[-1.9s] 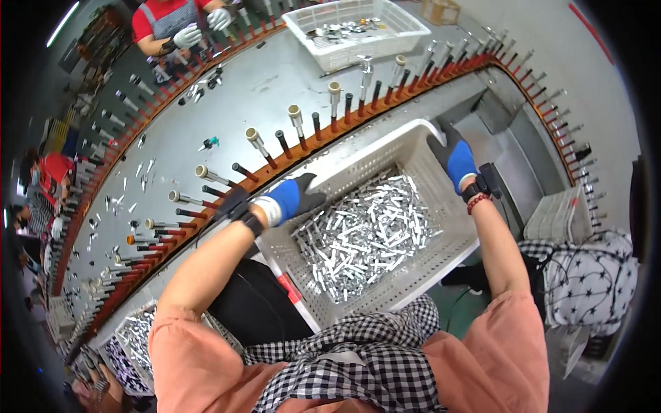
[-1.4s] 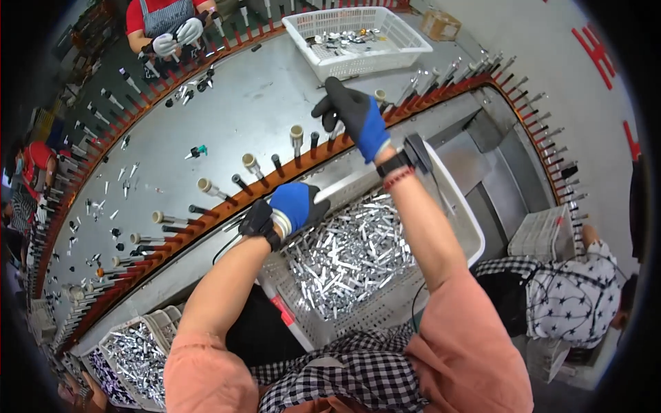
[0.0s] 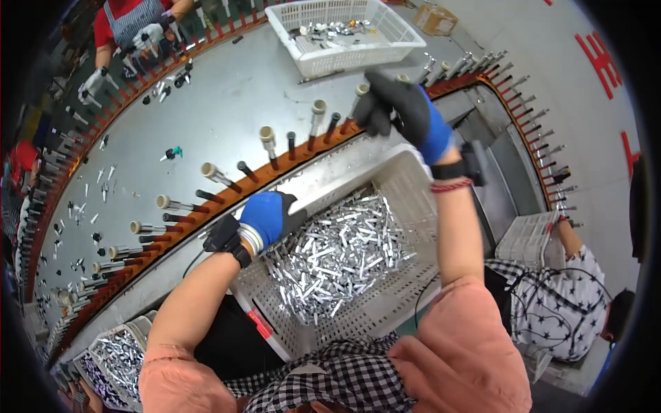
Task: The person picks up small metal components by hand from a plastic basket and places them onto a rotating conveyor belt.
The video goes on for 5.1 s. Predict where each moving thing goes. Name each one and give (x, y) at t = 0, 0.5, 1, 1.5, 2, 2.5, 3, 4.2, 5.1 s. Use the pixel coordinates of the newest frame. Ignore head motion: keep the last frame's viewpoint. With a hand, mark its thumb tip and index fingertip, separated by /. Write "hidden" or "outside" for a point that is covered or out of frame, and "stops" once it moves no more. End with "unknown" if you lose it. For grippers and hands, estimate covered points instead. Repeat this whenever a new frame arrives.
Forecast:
white plastic basket of metal parts with red tag: (346, 253) (342, 251) (339, 249) (352, 252) (362, 251) (356, 266) (353, 258) (342, 260) (342, 260)
left hand: (306, 215)/(293, 203) (306, 214)/(294, 203) (305, 214)/(293, 206) (305, 214)/(293, 205) (305, 210)/(292, 201) (313, 215)/(299, 201) (295, 208)/(294, 209) (234, 276)/(229, 258) (229, 268)/(225, 252)
right hand: (366, 94)/(357, 122) (401, 71)/(381, 93) (435, 46)/(422, 55) (390, 50)/(377, 70) (425, 144)/(423, 147) (434, 164)/(427, 175) (378, 156)/(374, 145) (404, 60)/(388, 46) (349, 83)/(346, 110)

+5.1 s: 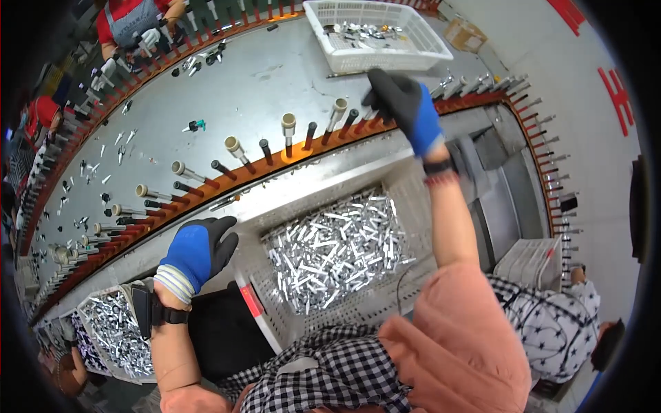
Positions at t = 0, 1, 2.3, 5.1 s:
white plastic basket of metal parts with red tag: (341, 246) (341, 246) (341, 246) (314, 248)
left hand: (235, 239)/(232, 223) (231, 228)/(226, 220) (267, 186)/(259, 181) (220, 196)/(215, 189)
right hand: (374, 80)/(368, 105) (436, 75)/(425, 62) (363, 252)/(365, 252) (393, 88)/(398, 68)

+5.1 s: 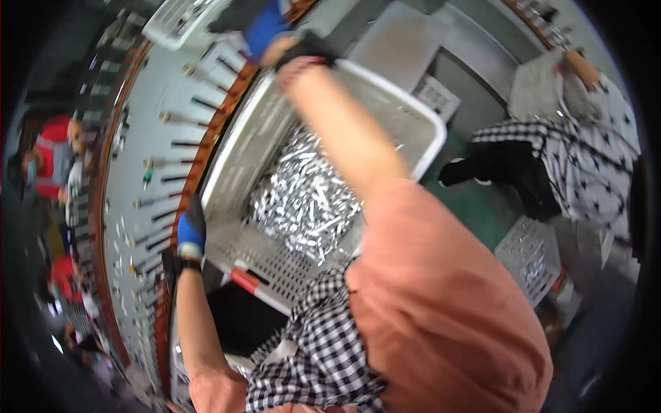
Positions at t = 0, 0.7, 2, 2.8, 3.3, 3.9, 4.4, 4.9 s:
white plastic basket of metal parts with red tag: (315, 186) (332, 171) (326, 168) (317, 169) (316, 185) stops
small shiny metal component: hidden hidden (236, 11) (183, 87) (180, 149) (180, 218) (179, 217) (179, 212)
left hand: (202, 196)/(200, 192) (218, 169)/(222, 181) (260, 92)/(254, 108) (196, 88)/(213, 102) (195, 141)/(188, 133) (197, 215)/(188, 196) (197, 206)/(200, 200) (197, 204)/(203, 198)
right hand: (225, 25)/(219, 6) (357, 41)/(353, 35) (354, 58)/(359, 50) (348, 56)/(352, 48) (303, 25)/(295, 15) (241, 40)/(238, 30) (246, 19)/(243, 13) (283, 8)/(293, 24)

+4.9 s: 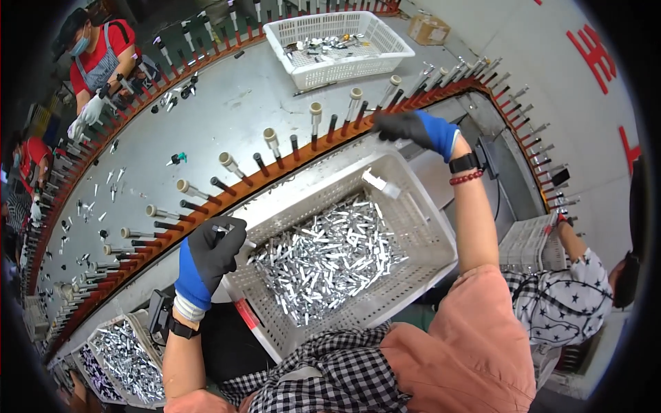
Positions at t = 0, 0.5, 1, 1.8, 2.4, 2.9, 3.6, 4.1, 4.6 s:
small shiny metal component: (220, 229) (233, 207) (239, 224) (257, 218) (256, 230) hidden hidden hidden hidden
small shiny metal component: hidden hidden hidden hidden hidden hidden hidden (345, 88) (323, 97)
left hand: (236, 231)/(239, 227) (250, 212)/(238, 192) (211, 196)/(240, 198) (273, 221)/(259, 203) (273, 231)/(258, 218) (285, 241)/(277, 228) (302, 257)/(305, 236) (176, 162)/(192, 178) (222, 175)/(205, 161)
right hand: (382, 107)/(377, 121) (408, 57)/(392, 59) (274, 232)/(261, 207) (283, 201)/(277, 184) (273, 230)/(261, 218) (290, 173)/(270, 176) (318, 203)/(294, 224) (342, 227)/(341, 224) (335, 71)/(316, 76)

